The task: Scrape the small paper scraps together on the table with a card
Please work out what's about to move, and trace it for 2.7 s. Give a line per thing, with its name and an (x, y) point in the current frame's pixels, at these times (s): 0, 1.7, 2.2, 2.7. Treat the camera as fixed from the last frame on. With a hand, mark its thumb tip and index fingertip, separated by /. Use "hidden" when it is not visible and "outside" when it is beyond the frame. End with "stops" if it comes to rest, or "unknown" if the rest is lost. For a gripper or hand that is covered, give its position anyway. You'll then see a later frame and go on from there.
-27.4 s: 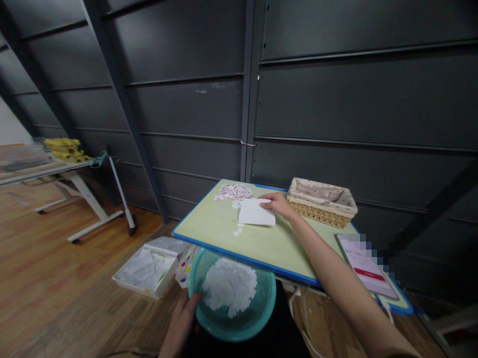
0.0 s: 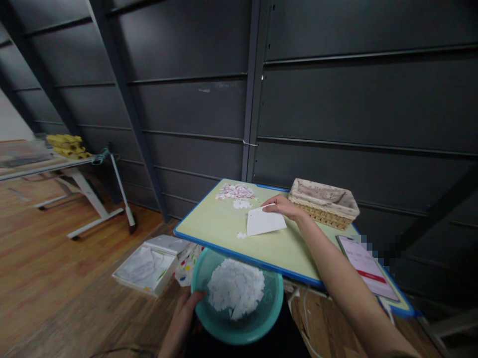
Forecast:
white card: (265, 221) (265, 215) (259, 229) (267, 207)
small white paper scraps: (242, 235) (246, 227) (241, 247) hidden
left hand: (202, 286)/(206, 281) (203, 284)/(205, 278) (203, 286)/(205, 278) (203, 285)/(208, 290)
right hand: (264, 211)/(260, 211) (267, 205)/(263, 203) (258, 218)/(253, 217) (273, 199)/(269, 198)

